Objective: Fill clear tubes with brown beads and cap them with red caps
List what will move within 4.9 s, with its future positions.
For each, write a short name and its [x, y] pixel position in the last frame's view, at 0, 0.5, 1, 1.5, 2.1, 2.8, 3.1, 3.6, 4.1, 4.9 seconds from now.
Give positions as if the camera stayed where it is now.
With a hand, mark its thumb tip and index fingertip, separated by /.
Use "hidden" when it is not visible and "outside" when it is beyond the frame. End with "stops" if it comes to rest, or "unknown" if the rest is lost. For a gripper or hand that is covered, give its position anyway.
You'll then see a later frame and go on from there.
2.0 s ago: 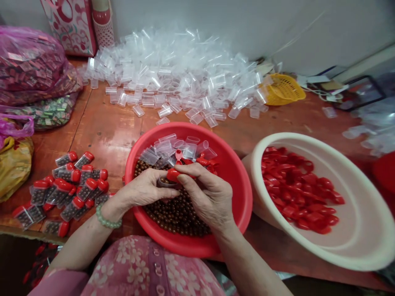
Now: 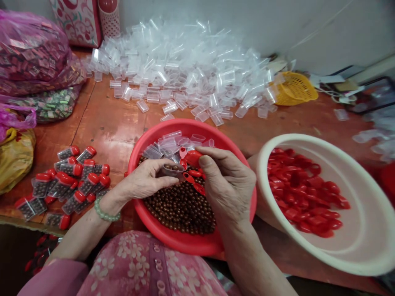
clear tube of brown beads: [172, 172] [167, 168] [170, 169] [171, 172] [169, 169] [168, 170] [162, 165] [158, 164] [159, 165] [159, 168]
red plastic cap: [193, 159] [186, 152] [190, 153] [174, 161] [171, 160] [194, 148] [191, 171] hidden hidden hidden
left hand: [179, 181]/[184, 171] [172, 184]/[181, 163] [180, 180]/[182, 170] [184, 185]/[185, 174] [182, 184]/[177, 178] [170, 163]/[186, 164] [166, 183]/[182, 158] [154, 185]/[174, 156] [164, 179]/[178, 161] [167, 179]/[179, 166]
right hand: [200, 158]/[196, 150] [190, 150]/[187, 144] [196, 151]/[193, 144] [180, 159]/[176, 153] [174, 159]/[172, 155] [202, 147]/[201, 139] [192, 165]/[185, 165] [162, 198]/[162, 202] [184, 156]/[189, 157] [170, 165]/[161, 164]

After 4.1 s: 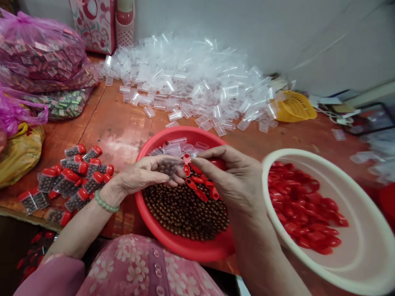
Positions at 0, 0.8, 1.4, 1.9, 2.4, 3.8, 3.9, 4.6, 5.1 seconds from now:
red plastic cap: hidden hidden [173, 159] [168, 163] [167, 162] [164, 160] [164, 161] [173, 163] [170, 165]
left hand: [173, 181]/[186, 164] [175, 180]/[187, 169] [178, 182]/[182, 181] [180, 183]/[177, 179] [170, 175]/[176, 174] [174, 174]/[174, 172] [173, 173]/[172, 173] [182, 176]/[184, 172] [179, 178]/[182, 175]
right hand: [192, 160]/[197, 161] [178, 168]/[170, 166] [169, 157]/[166, 153] [167, 162]/[166, 155] [151, 194]/[160, 148] [161, 173]/[163, 150] [154, 182]/[163, 152] [176, 166]/[174, 159] [173, 170]/[169, 165]

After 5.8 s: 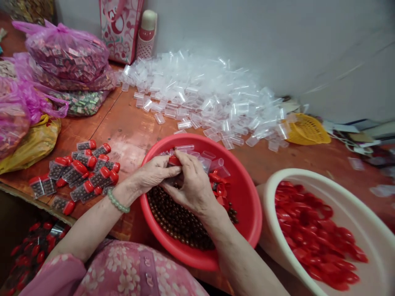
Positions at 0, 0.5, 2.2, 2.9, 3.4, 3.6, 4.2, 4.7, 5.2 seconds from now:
clear tube of brown beads: hidden hidden [165, 158] [169, 182] [170, 180] [171, 180] [185, 177] [185, 176] [183, 179]
left hand: [190, 172]/[188, 169] [187, 158]/[189, 170] [73, 213]/[78, 203] [161, 176]/[167, 179] [163, 175]/[172, 173] [161, 174]/[175, 161] [188, 186]/[192, 174] [189, 185]/[192, 180] [189, 184]/[194, 181]
right hand: [162, 180]/[173, 150] [163, 180]/[174, 151] [167, 165]/[169, 160] [171, 193]/[167, 181] [162, 189]/[153, 173] [161, 187]/[156, 170] [179, 188]/[178, 181] [189, 188]/[189, 172] [219, 198]/[220, 196]

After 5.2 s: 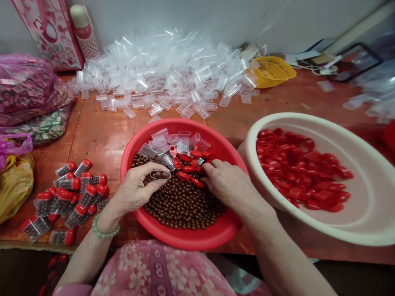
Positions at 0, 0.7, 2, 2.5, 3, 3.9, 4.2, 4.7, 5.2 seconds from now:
clear tube of brown beads: [159, 176] [151, 171] [153, 176] [155, 175] [157, 175] [159, 175] [159, 175] [161, 177] [158, 172]
red plastic cap: hidden [199, 159] [155, 167] [158, 169] [161, 167] [163, 167] [163, 166] [173, 163] [183, 161]
left hand: [165, 179]/[170, 174] [160, 178]/[162, 168] [163, 187]/[163, 180] [165, 186]/[162, 180] [164, 185]/[165, 180] [165, 187]/[164, 183] [164, 186]/[165, 182] [165, 188]/[163, 186] [166, 183]/[170, 177]
right hand: [205, 176]/[206, 173] [195, 165]/[196, 153] [158, 168]/[157, 167] [160, 169]/[160, 170] [162, 165]/[165, 167] [163, 168]/[171, 175] [161, 171]/[172, 177] [165, 176]/[175, 182] [177, 169]/[173, 159]

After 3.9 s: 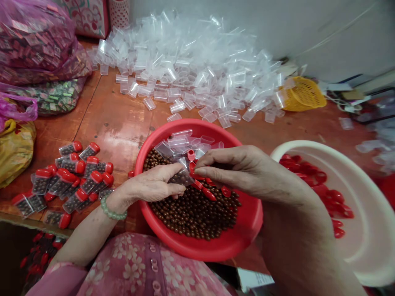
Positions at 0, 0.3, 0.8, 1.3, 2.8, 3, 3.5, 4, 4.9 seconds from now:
clear tube of brown beads: [181, 177] [182, 177] [182, 179] [183, 173] [180, 168] [181, 168] [179, 165] [175, 162] [171, 158]
red plastic cap: [193, 169] [192, 169] [205, 168] [218, 168] [199, 156] [199, 156] [219, 149] [194, 164] [184, 176]
left hand: [187, 191]/[186, 186] [186, 191]/[187, 185] [185, 192]/[182, 189] [193, 188]/[195, 182] [179, 181]/[196, 161] [180, 181]/[198, 161] [189, 181]/[195, 162] [194, 175]/[190, 162] [186, 172]/[182, 160]
right hand: [195, 171]/[198, 180] [194, 175]/[198, 183] [193, 181]/[198, 188] [211, 176]/[202, 163] [201, 160]/[196, 153] [200, 159]/[196, 154] [225, 146]/[218, 138] [208, 143]/[213, 140] [181, 180]/[183, 168]

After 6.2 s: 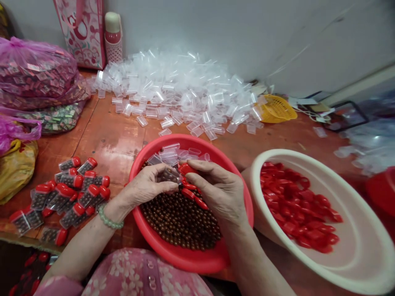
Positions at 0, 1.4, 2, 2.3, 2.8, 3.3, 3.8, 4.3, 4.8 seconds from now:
clear tube of brown beads: [170, 176] [167, 176] [169, 179] [167, 176] [166, 177] [165, 176] [165, 180] [161, 182] [161, 180]
red plastic cap: [186, 170] [176, 170] [181, 168] [183, 168] [172, 161] [169, 163] [170, 167] [165, 172] [165, 168]
left hand: [181, 185]/[180, 177] [178, 184]/[177, 179] [177, 189]/[180, 185] [174, 187]/[178, 177] [169, 171]/[175, 174] [165, 168]/[170, 173] [169, 167]/[175, 179] [165, 158]/[180, 171] [157, 156]/[173, 169]
right hand: [186, 174]/[188, 164] [180, 175]/[173, 166] [187, 185]/[178, 189] [187, 170]/[181, 161] [171, 163]/[171, 155] [156, 190]/[166, 155] [162, 185]/[166, 160] [158, 187]/[159, 164] [155, 187]/[158, 163]

